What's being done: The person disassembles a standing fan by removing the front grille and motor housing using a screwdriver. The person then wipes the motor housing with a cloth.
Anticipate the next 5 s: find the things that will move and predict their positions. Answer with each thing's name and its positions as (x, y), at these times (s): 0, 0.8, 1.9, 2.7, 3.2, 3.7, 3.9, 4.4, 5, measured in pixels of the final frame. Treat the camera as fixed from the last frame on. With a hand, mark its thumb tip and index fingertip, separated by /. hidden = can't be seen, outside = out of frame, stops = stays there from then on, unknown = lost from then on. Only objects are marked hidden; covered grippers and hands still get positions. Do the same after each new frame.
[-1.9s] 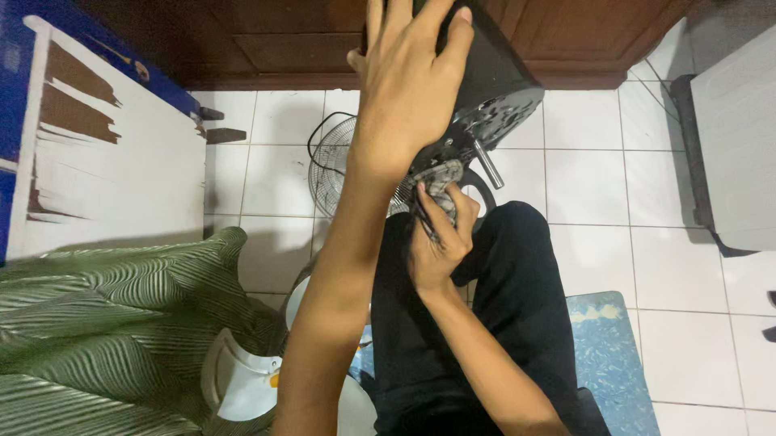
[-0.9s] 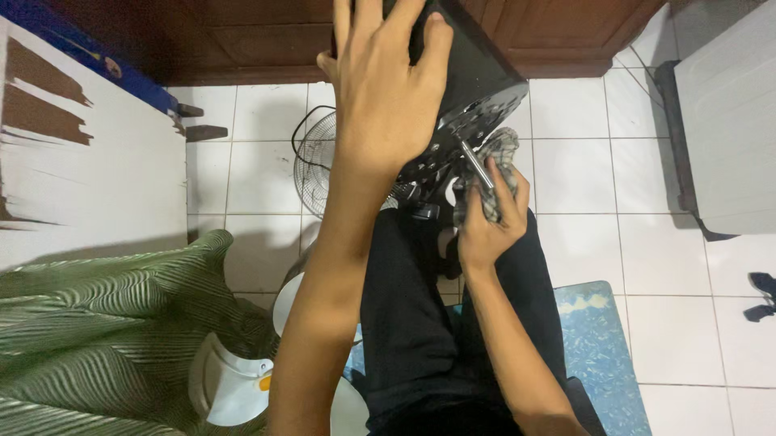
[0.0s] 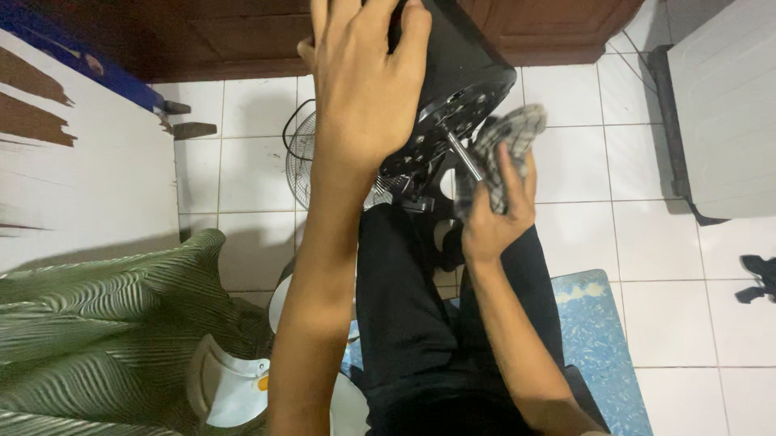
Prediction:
grey checkered cloth: (504, 148) (492, 151) (516, 85) (484, 90) (516, 108) (518, 101) (463, 139) (459, 144) (454, 145)
left hand: (416, 17)/(411, 6) (415, 25)/outside (420, 33)/outside (410, 27)/outside (399, 22)/outside (408, 19)/outside (405, 21)/outside (399, 20)/outside (402, 16)/outside
right hand: (481, 187)/(495, 147) (479, 173)/(488, 140) (515, 133)/(518, 94) (470, 123)/(475, 104) (500, 121)/(516, 107) (507, 115)/(516, 94) (451, 168)/(449, 137) (443, 185)/(426, 152) (440, 189)/(421, 164)

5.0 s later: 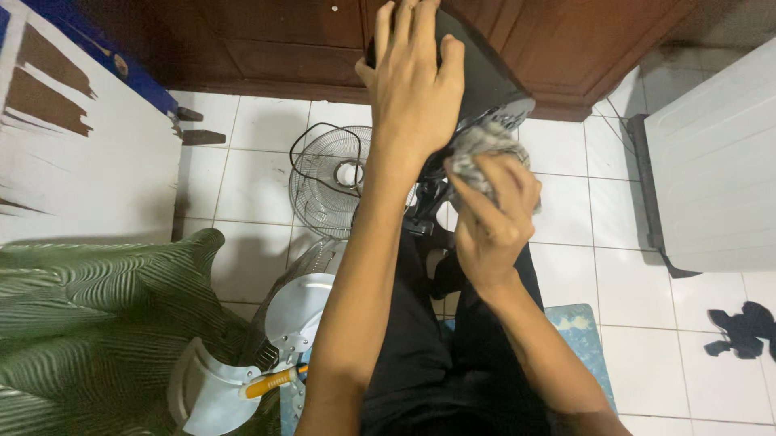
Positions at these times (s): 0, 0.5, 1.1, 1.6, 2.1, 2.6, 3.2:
grey checkered cloth: (485, 155) (517, 266) (447, 190) (460, 183) (486, 107) (467, 133) (504, 209)
right hand: (467, 194)/(455, 168) (565, 251)/(587, 226) (435, 216)/(436, 188) (449, 205)/(448, 184) (491, 140)/(503, 107) (495, 165)/(495, 130) (511, 178)/(515, 170)

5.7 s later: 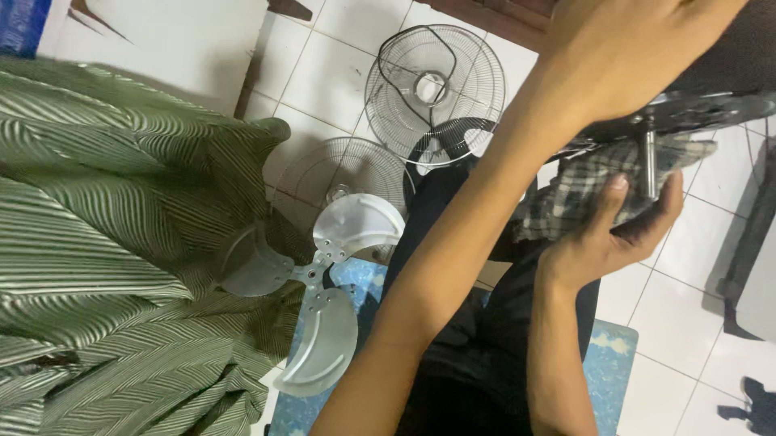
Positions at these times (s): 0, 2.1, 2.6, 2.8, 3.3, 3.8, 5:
grey checkered cloth: (588, 188) (607, 178) (433, 230) (387, 222) (384, 221) (401, 216) (393, 209)
silver three-blade fan propeller: (313, 274) (313, 274) (298, 279) (305, 277) (272, 283) (272, 287) (291, 283)
left hand: (715, 0)/(697, 7) (557, 103)/(558, 69) (358, 299)/(300, 285) (376, 310)/(307, 286) (339, 318)/(277, 294) (339, 317)/(278, 297) (364, 305)/(304, 297)
right hand: (620, 182)/(666, 169) (630, 162)/(624, 153) (445, 224)/(445, 195) (372, 213)/(361, 180) (373, 212)/(364, 185) (401, 198)/(394, 182) (389, 187)/(383, 176)

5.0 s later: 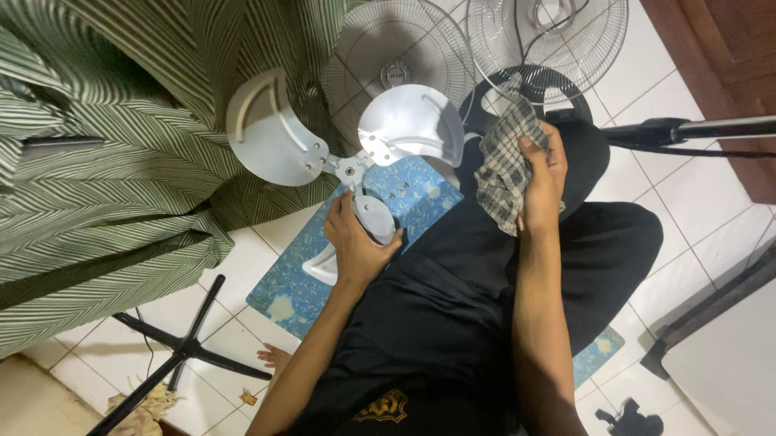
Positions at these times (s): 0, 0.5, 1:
grey checkered cloth: (509, 163) (516, 157) (528, 164)
right hand: (526, 140)/(525, 123) (531, 135)/(530, 119) (540, 144)/(540, 131)

